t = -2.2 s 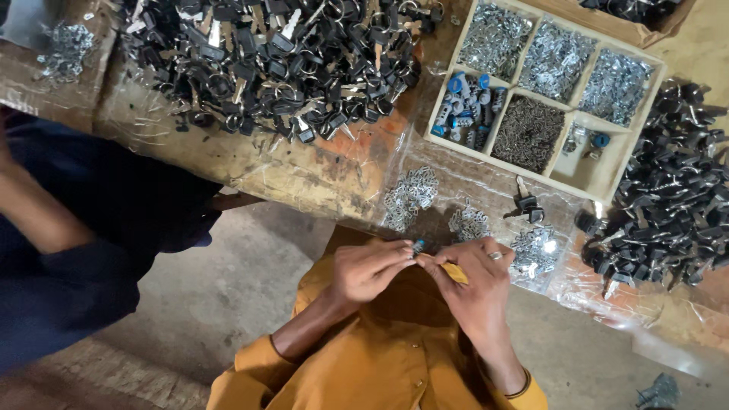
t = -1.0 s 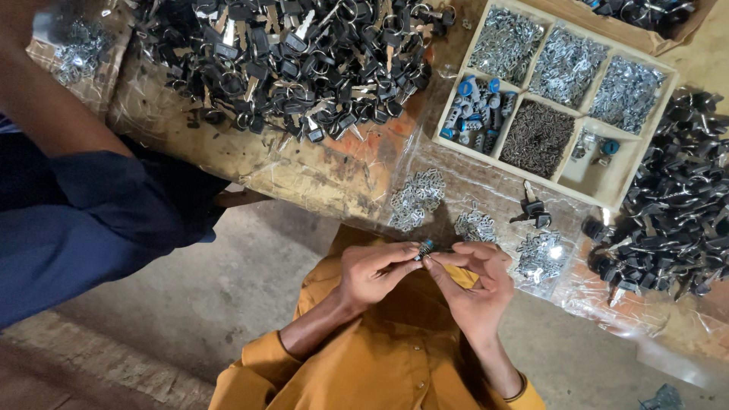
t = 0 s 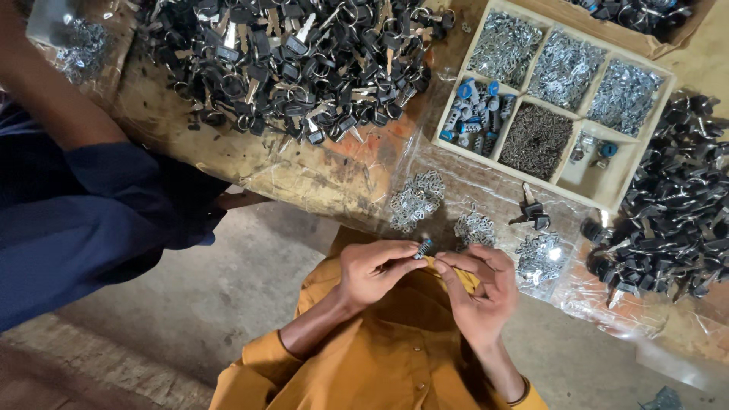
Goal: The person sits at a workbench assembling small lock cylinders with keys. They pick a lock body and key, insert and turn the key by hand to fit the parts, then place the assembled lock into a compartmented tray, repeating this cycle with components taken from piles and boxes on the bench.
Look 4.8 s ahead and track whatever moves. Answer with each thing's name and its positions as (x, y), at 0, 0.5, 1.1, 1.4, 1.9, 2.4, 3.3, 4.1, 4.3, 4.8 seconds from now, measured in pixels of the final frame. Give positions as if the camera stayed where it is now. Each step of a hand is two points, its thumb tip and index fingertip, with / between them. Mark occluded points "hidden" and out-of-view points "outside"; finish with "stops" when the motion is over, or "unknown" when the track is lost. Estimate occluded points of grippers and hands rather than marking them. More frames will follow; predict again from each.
blue-capped lock cylinder: (423, 248) (437, 262) (445, 260) (440, 254) (437, 258) hidden hidden hidden hidden hidden
black-headed keys on a ring: (531, 210) (531, 210) (535, 210) (555, 291) (458, 264) hidden hidden hidden hidden hidden
black-headed keys on a ring: hidden hidden hidden hidden hidden hidden (605, 265) (566, 238) (556, 231) (528, 212)
left hand: (418, 262)/(412, 247) (423, 272)/(423, 264) (443, 268)/(448, 249) (437, 254)/(443, 243) (434, 263)/(433, 251) (441, 260)/(430, 245) (442, 159)/(443, 148) (482, 109)/(484, 92) (488, 108)/(480, 98) (517, 138)/(526, 120)
right hand: (441, 266)/(470, 250) (435, 274)/(452, 247) (537, 229)/(550, 216) (554, 264)/(560, 254) (450, 267)/(453, 250) outside (595, 245)/(603, 226) (518, 218)/(515, 199) (512, 221)/(515, 210) (536, 152)/(543, 145)

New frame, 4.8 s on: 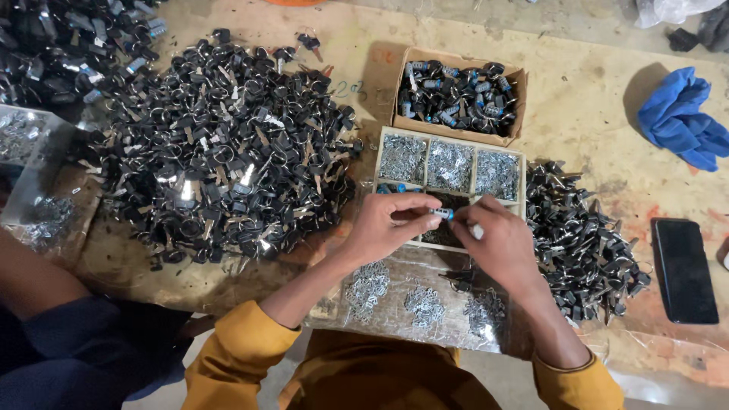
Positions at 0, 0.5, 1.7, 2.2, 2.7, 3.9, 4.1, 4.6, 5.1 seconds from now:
blue-capped lock cylinder: (442, 213) (439, 217) (435, 223) (434, 224) (433, 225) (432, 225) (432, 225) (428, 224) (435, 224)
left hand: (433, 221)/(437, 205) (431, 221)/(433, 207) (436, 234)/(432, 219) stops
right hand: (455, 227)/(458, 220) (454, 221)/(455, 214) (447, 229)/(450, 218) (444, 233)/(446, 221) (443, 230)/(448, 218) (441, 227)/(447, 219) (443, 229)/(447, 221) (441, 229)/(441, 218) (449, 225)/(452, 217)

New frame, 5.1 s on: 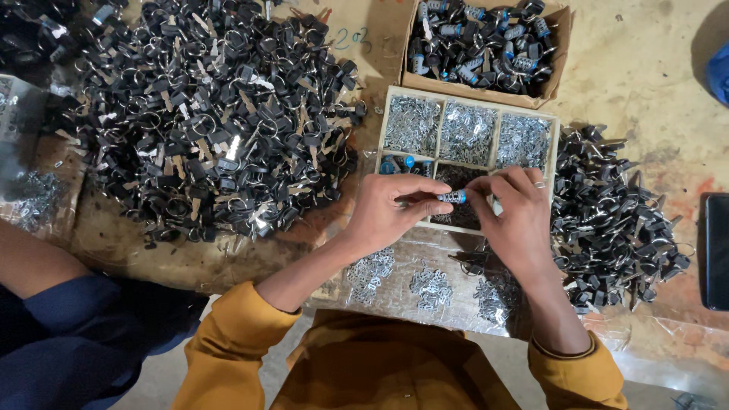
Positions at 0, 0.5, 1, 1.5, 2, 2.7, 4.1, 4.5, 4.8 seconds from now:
right hand: (468, 197)/(472, 188) (470, 193)/(473, 185) (459, 201)/(458, 190) (461, 204)/(467, 195) (459, 204)/(461, 194) stops

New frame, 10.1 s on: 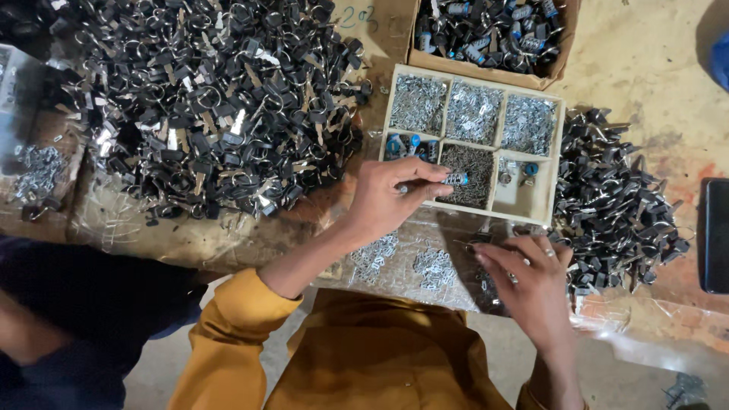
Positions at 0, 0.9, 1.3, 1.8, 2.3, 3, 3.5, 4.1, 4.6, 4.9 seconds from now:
blue-capped lock cylinder: (456, 179) (415, 298) (418, 296) (408, 296) (402, 292) (420, 298) (424, 301) (433, 312) (406, 293) (406, 292)
left hand: (444, 186)/(443, 174) (408, 308)/(407, 295) (409, 306)/(408, 295) (399, 307)/(398, 294) (394, 303)/(391, 290) (413, 308)/(411, 295) (416, 315)/(414, 306) (425, 323)/(422, 311) (401, 303)/(396, 292) (400, 304)/(395, 292)
right hand: (479, 263)/(479, 251) (440, 313)/(445, 304) (434, 307)/(439, 289) (429, 310)/(426, 291) (426, 309)/(424, 295) (442, 305)/(442, 294) (436, 316)/(444, 307) (455, 314)/(465, 298) (449, 317)/(468, 288) (455, 318)/(456, 305)

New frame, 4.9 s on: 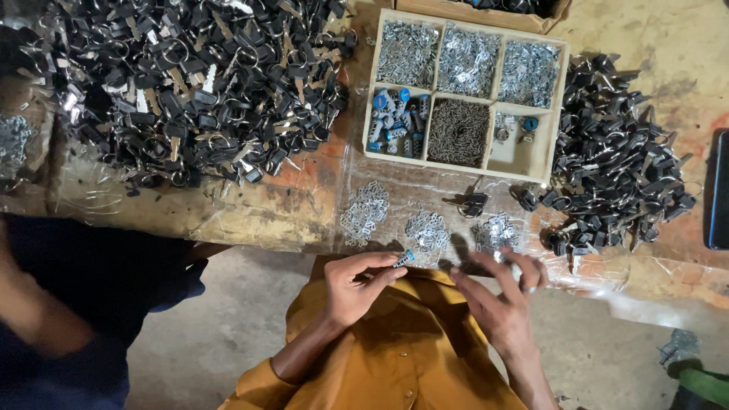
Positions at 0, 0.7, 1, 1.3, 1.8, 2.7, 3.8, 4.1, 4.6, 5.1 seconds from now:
blue-capped lock cylinder: (403, 260) (405, 259) (408, 257) (408, 257) (394, 252) (381, 251) (390, 250) (372, 251) (408, 254) (408, 258)
left hand: (397, 271)/(391, 259) (400, 270)/(395, 257) (401, 270)/(397, 261) (401, 269)/(397, 260) (387, 265)/(381, 259) (376, 264)/(371, 254) (383, 263)/(379, 256) (370, 262)/(361, 253) (406, 268)/(398, 254) (398, 270)/(397, 261)
right hand: (453, 284)/(454, 271) (417, 266)/(430, 261) (416, 267)/(431, 260) (417, 263)/(435, 251) (405, 269)/(421, 255) (411, 269)/(414, 259) (394, 266)/(409, 249) (396, 266)/(396, 252) (429, 260)/(432, 255) (414, 273)/(423, 262)

